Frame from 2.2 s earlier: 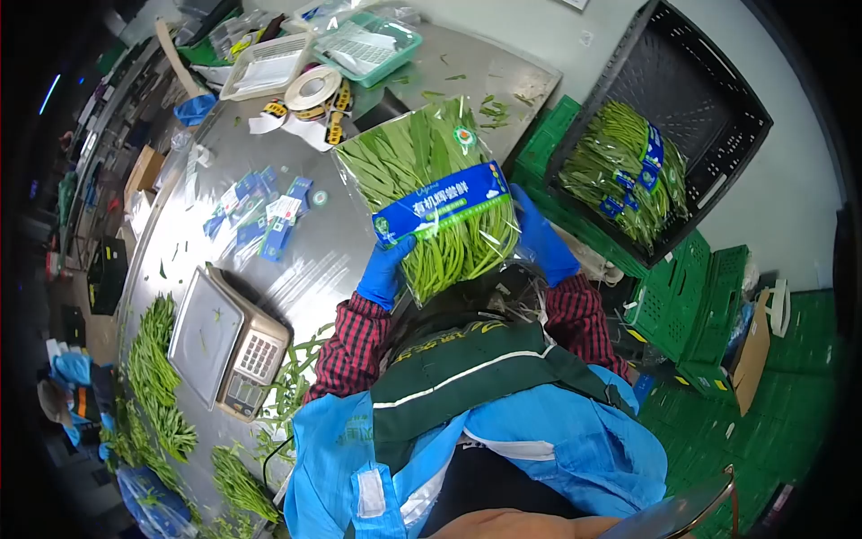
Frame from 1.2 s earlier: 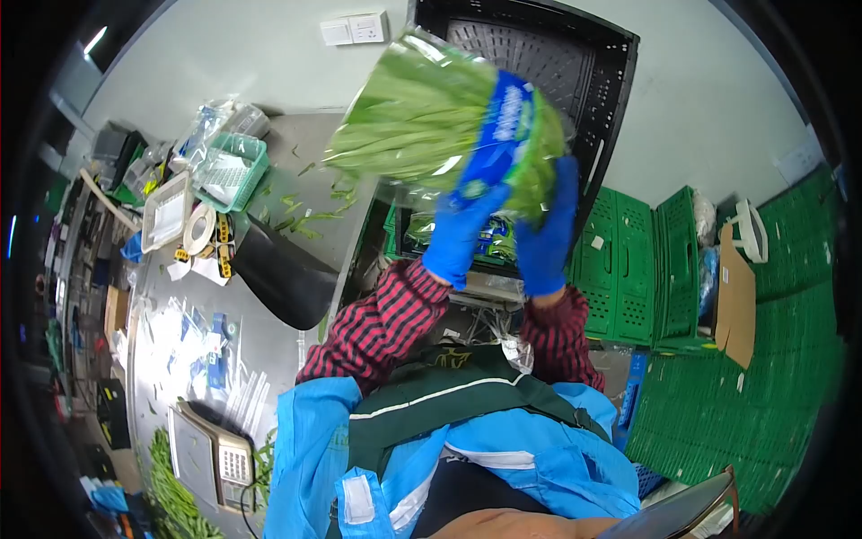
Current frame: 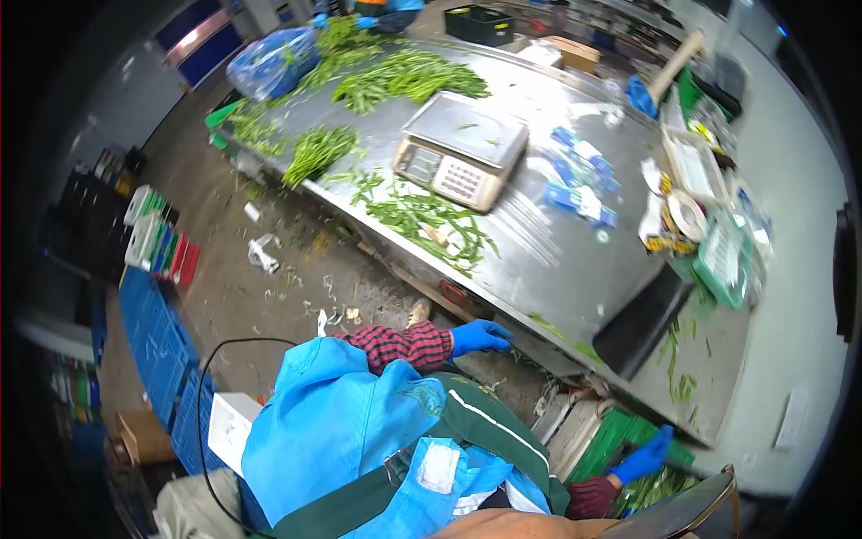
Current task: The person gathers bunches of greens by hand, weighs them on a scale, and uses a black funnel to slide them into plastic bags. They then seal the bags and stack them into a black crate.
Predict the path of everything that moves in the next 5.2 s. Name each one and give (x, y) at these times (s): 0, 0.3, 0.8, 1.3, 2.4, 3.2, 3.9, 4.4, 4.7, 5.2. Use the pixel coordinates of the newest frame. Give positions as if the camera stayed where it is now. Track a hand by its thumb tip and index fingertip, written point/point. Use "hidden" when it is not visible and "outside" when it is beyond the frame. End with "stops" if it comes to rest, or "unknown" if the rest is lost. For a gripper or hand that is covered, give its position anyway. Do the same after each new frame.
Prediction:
large bunch of greens: (455, 81) (455, 81) (455, 81) (453, 84) (456, 60) (583, 124) (465, 106) stops
bunch of greens: (318, 152) (318, 152) (318, 152) (318, 152) (323, 152) (466, 94) (451, 105) hidden hidden hidden
left hand: (507, 346)/(513, 338) (375, 213)/(376, 204) (376, 132)/(380, 129) (423, 84)/(419, 74) (313, 171)/(295, 150) (457, 107)/(445, 99) (439, 111)/(433, 112) (462, 124)/(445, 97) stops
right hand: (663, 435)/(669, 430) (504, 255)/(505, 249) (385, 110)/(386, 112) (431, 87)/(439, 97) (440, 64)/(442, 66) (545, 127)/(560, 130) (460, 108)/(473, 106) (479, 118)/(488, 118) (471, 121)/(479, 121) (475, 129)/(484, 129)

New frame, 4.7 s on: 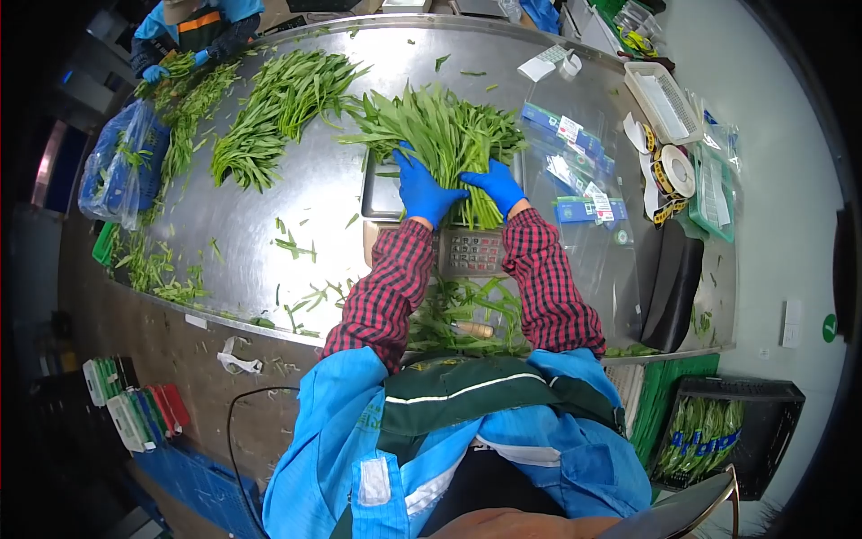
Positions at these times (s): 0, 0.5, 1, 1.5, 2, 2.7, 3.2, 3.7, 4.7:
large bunch of greens: (439, 146) (445, 147) (445, 146) (446, 146) (437, 143) (448, 161) (425, 182) stops
small bunch of greens: hidden hidden hidden (490, 156) (508, 155) (567, 185) (386, 279) (382, 298) (386, 278)
left hand: (466, 192)/(403, 146) (467, 196)/(404, 148) (466, 190)/(400, 152) (472, 198)/(405, 151) (467, 194)/(408, 151) (457, 219)/(408, 176) (427, 335)/(424, 303) (413, 344)/(412, 313) (404, 325)/(404, 306)
right hand: (464, 177)/(466, 166) (466, 179)/(470, 168) (472, 186)/(468, 171) (470, 187)/(467, 181) (495, 171)/(499, 160) (536, 230)/(543, 198) (407, 317)/(399, 281) (409, 308)/(401, 289) (425, 296)/(419, 294)

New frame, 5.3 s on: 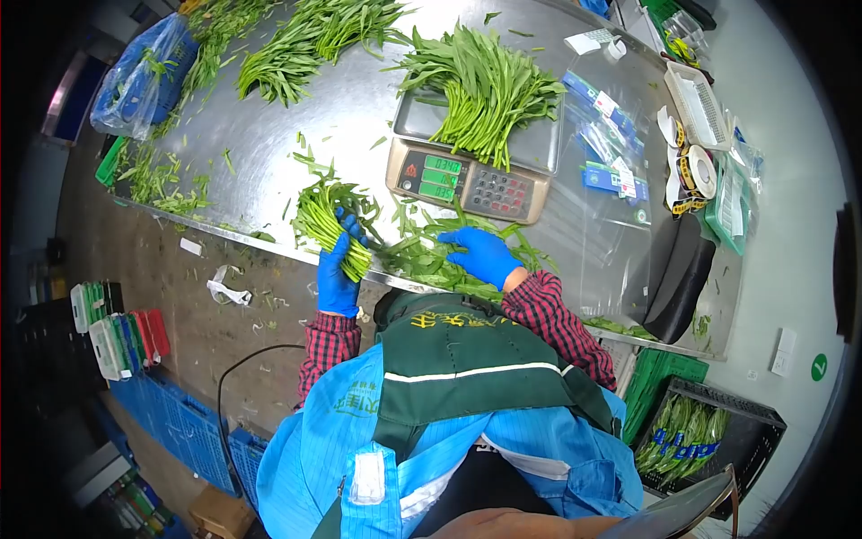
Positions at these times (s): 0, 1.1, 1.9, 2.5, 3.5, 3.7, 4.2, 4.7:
large bunch of greens: (481, 94) (488, 88) (490, 72) (476, 88) stops
small bunch of greens: (333, 220) (379, 162) (477, 108) (433, 124) (348, 237) (347, 243) (351, 238) (334, 253)
left hand: (343, 237)/(339, 215) (421, 201)/(413, 183) (521, 131)/(523, 130) (484, 131)/(480, 111) (377, 267)/(378, 252) (380, 264)/(379, 249) (380, 271)/(378, 255) (368, 281)/(360, 261)
right hand: (444, 254)/(447, 245) (532, 114)/(519, 123) (531, 128)/(529, 121) (556, 133)/(546, 129) (376, 250)/(379, 246) (389, 227)/(384, 240) (385, 253)/(389, 255) (422, 255)/(412, 254)

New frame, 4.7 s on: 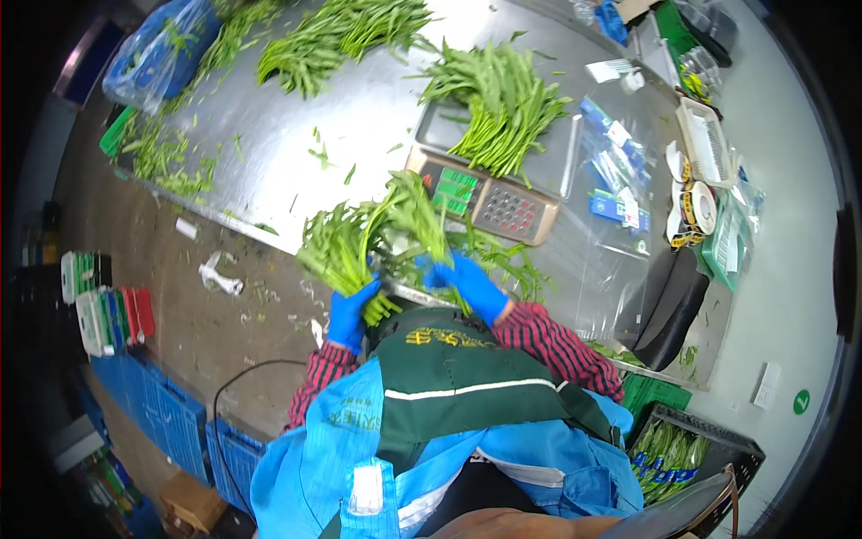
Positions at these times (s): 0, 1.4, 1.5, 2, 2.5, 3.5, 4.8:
large bunch of greens: (498, 105) (498, 105) (498, 105) (498, 105) (498, 105) (571, 200) (640, 273)
small bunch of greens: (343, 256) (263, 162) (276, 173) (292, 181) stops
black funnel sheet: (669, 310) (669, 310) (675, 297) (655, 295) (654, 285) (654, 285) (649, 332)
left hand: (377, 288)/(370, 267) (286, 213)/(281, 199) (289, 222)/(284, 213) (299, 231)/(277, 213) (457, 121)/(437, 120) (562, 231)/(556, 231) (632, 298)/(627, 269)
right hand: (435, 268)/(424, 266) (634, 254)/(660, 254) (650, 295)/(679, 305) (625, 306)/(625, 301) (565, 164)/(565, 167) (551, 240)/(569, 211) (655, 327)/(659, 316)

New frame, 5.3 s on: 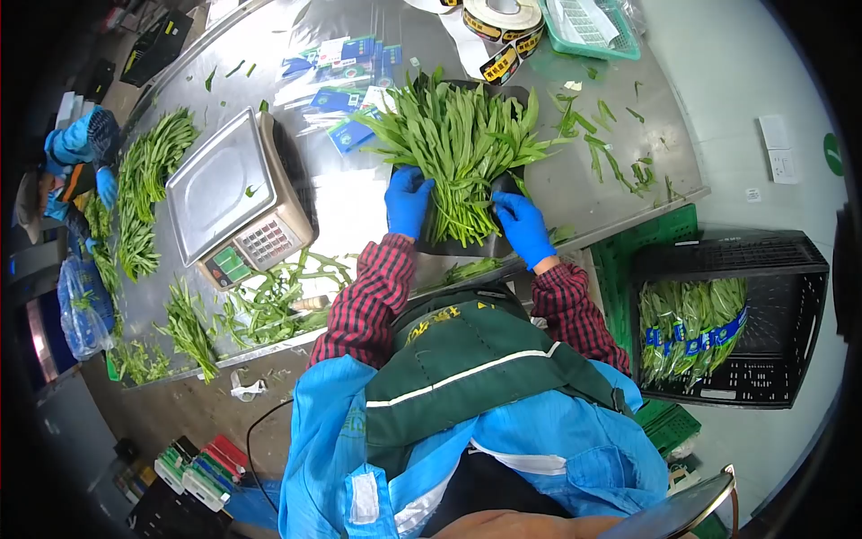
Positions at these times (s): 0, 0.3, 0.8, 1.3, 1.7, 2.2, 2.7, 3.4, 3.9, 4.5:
large bunch of greens: (458, 154) (456, 151) (453, 153) (480, 214) (456, 191) (463, 190) (543, 195) (553, 201) (495, 217) hidden
black funnel sheet: (488, 209) (490, 198) (485, 195) (465, 199) (445, 199) (470, 206) (540, 249) (543, 260) (506, 255) (488, 252)
clear plastic bag with blue label: (361, 135) (361, 135) (361, 135) (361, 135) (361, 135) (361, 135) (403, 150) (411, 161) (421, 166) (427, 185)
left hand: (432, 183)/(422, 171) (419, 196)/(399, 170) (411, 198)/(405, 185) (445, 235)/(458, 187) (419, 232)/(366, 211) (466, 211)/(474, 221) (442, 199)/(439, 173) (441, 203)/(442, 197) (483, 215)/(489, 205) (461, 227)/(453, 202)
right hand: (499, 211)/(497, 197) (480, 230)/(482, 208) (521, 183)/(512, 176) (453, 194)/(454, 180) (470, 192)/(454, 139) (497, 218)/(470, 165) (538, 291)/(572, 245) (531, 296)/(571, 257) (517, 309)/(532, 260) (496, 295)/(517, 241)

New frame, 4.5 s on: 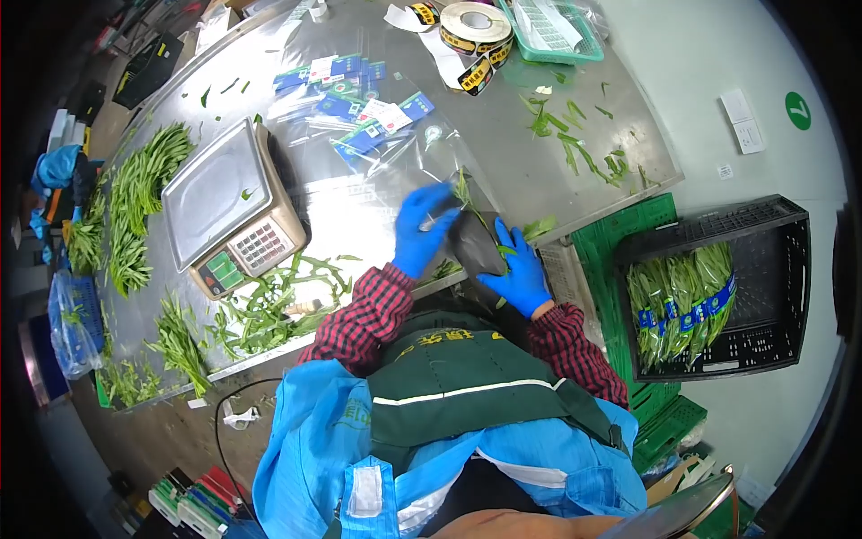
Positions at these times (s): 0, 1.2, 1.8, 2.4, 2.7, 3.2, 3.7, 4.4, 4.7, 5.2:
large bunch of greens: hidden (431, 210) (433, 154) (450, 204) (475, 172) (441, 221) (493, 152) (475, 231) (494, 229) (500, 236)
black funnel sheet: (475, 236) (431, 218) (435, 192) (444, 209) (492, 151) (482, 74) (558, 94) (616, 117) stops
clear plastic bag with blue label: (415, 175) (427, 174) (444, 154) (456, 209) (459, 175) (449, 172) (498, 140) (475, 241) (495, 243) (508, 262)
left hand: (448, 210)/(440, 185) (393, 232)/(392, 223) (344, 181)/(333, 138) (352, 271)/(315, 106) (455, 232)/(420, 153) (425, 239)/(379, 134) (469, 142)/(469, 120) (423, 249)/(415, 229) (445, 247)/(435, 226) (469, 331)/(474, 328)
right hand: (487, 279)/(502, 223) (478, 230)/(481, 232) (535, 165)/(525, 169) (577, 161)/(567, 157) (546, 193)/(539, 162) (609, 39)/(577, 28) unknown

